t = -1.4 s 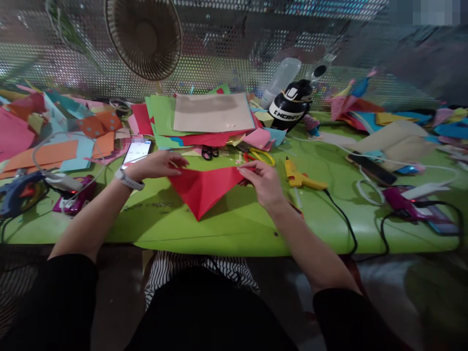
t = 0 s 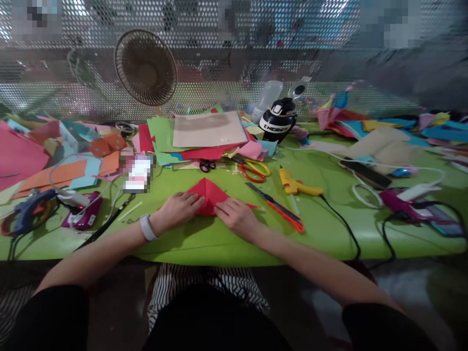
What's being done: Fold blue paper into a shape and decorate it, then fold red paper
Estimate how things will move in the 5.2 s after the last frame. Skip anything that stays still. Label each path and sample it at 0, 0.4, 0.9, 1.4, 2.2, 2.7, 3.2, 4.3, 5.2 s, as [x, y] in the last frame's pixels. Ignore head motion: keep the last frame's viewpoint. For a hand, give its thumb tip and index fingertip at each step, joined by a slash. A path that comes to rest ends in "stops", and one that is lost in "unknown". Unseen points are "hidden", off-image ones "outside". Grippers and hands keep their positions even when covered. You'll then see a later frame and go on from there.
red folded paper triangle: [207, 197] [205, 192] [206, 192] [207, 193] [208, 192] [208, 193] [208, 189] stops
left hand: [196, 209]/[203, 201] [198, 211]/[202, 209] [201, 208]/[202, 210] [196, 203]/[193, 205] [196, 203]/[190, 206] [179, 197]/[175, 199] [221, 239]/[219, 199] [221, 239]/[219, 200] [217, 222]/[214, 202]
right hand: [220, 210]/[213, 209] [213, 210]/[212, 208] [211, 211]/[211, 211] [217, 207]/[218, 208] [218, 203]/[222, 206] [219, 203]/[222, 206] [219, 203]/[221, 205] [246, 190]/[244, 188] [219, 242]/[215, 206]

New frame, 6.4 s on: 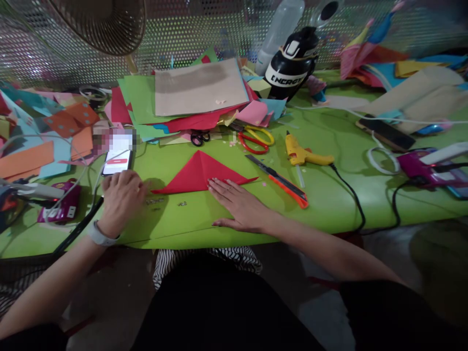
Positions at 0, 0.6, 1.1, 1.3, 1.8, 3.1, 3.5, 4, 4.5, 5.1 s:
left hand: [150, 183]/[143, 187] [219, 219]/[209, 180] [220, 220]/[212, 177] [221, 220]/[212, 176] [221, 220]/[214, 178] [221, 220]/[217, 181] [222, 220]/[218, 181] [222, 221]/[217, 181] stops
right hand: [213, 226]/[206, 184] [211, 223]/[207, 186] [233, 215]/[239, 180] [242, 206]/[254, 174] [223, 182]/[227, 182] [228, 185]/[234, 185] [229, 184]/[236, 185] [245, 179]/[252, 181] [213, 233]/[208, 189] [215, 230]/[210, 184]

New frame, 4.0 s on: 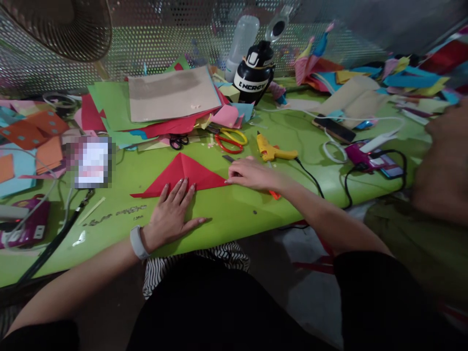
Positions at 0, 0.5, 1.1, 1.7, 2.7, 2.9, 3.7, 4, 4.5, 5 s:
left hand: [206, 222]/[198, 184] [206, 222]/[196, 187] [205, 220]/[196, 186] [203, 219]/[196, 186] [232, 217]/[206, 179] [231, 217]/[204, 178] [179, 224]/[149, 188] [170, 204]/[152, 177] [170, 189]/[168, 190] [180, 198]/[182, 189]
right hand: [225, 180]/[231, 181] [199, 236]/[190, 193] [200, 232]/[192, 188] [203, 219]/[200, 183] [211, 222]/[198, 188] [210, 222]/[198, 188] [202, 227]/[197, 184] [201, 217]/[196, 183] [197, 190]/[196, 187] [196, 189]/[191, 187]

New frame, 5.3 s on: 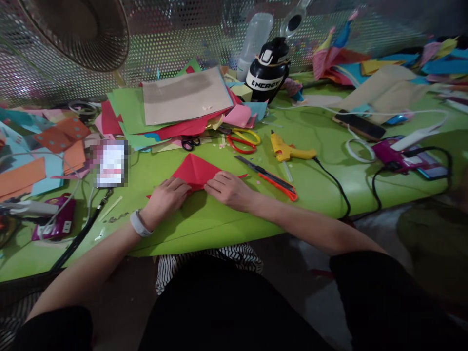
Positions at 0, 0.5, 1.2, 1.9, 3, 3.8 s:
left hand: [190, 191]/[190, 190] [190, 187]/[191, 187] [196, 192]/[202, 180] [193, 185]/[196, 182] [164, 191]/[162, 196] [160, 193]/[158, 194]
right hand: [210, 189]/[203, 188] [205, 185]/[206, 185] stops

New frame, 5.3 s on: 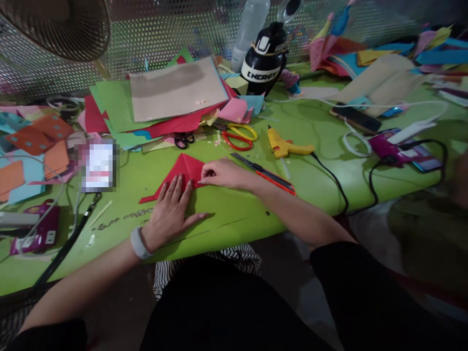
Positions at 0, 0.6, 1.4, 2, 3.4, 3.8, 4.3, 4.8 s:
left hand: [208, 217]/[193, 180] [206, 216]/[195, 180] [204, 214]/[194, 180] [206, 217]/[193, 184] [207, 188]/[189, 193] [201, 194]/[184, 199] [166, 204]/[146, 215] [192, 202]/[188, 177]
right hand: [200, 182]/[201, 182] [218, 164]/[219, 161] [204, 214]/[203, 178] [202, 206]/[200, 174] [203, 217]/[201, 177] [204, 217]/[200, 177] [204, 216]/[201, 177] [193, 190]/[196, 185]

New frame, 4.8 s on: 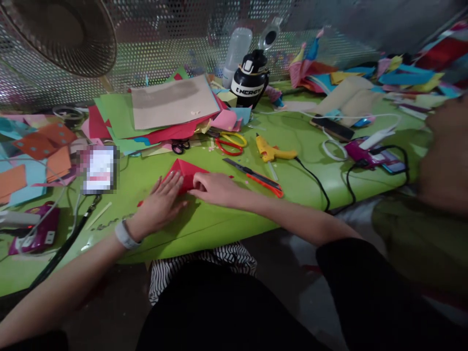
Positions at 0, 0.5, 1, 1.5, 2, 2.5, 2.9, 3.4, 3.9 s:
red folded paper triangle: [183, 175] [187, 175] [187, 175] [187, 179] [183, 165] [187, 176] [182, 179] [181, 181] [178, 179]
left hand: [189, 202]/[185, 179] [194, 209]/[189, 181] [193, 213]/[190, 182] [150, 200]/[141, 173] [179, 174]/[181, 177] [182, 173]/[179, 180] [174, 176]/[172, 183] [172, 177]/[174, 178] [168, 178]/[170, 172]
right hand: [189, 191]/[193, 187] [206, 191]/[221, 183] [204, 183]/[209, 178] [200, 193]/[206, 191] [195, 170]/[199, 171] [201, 173]/[197, 160] [211, 165]/[200, 152] [205, 178]/[193, 179] [245, 133]/[239, 130]

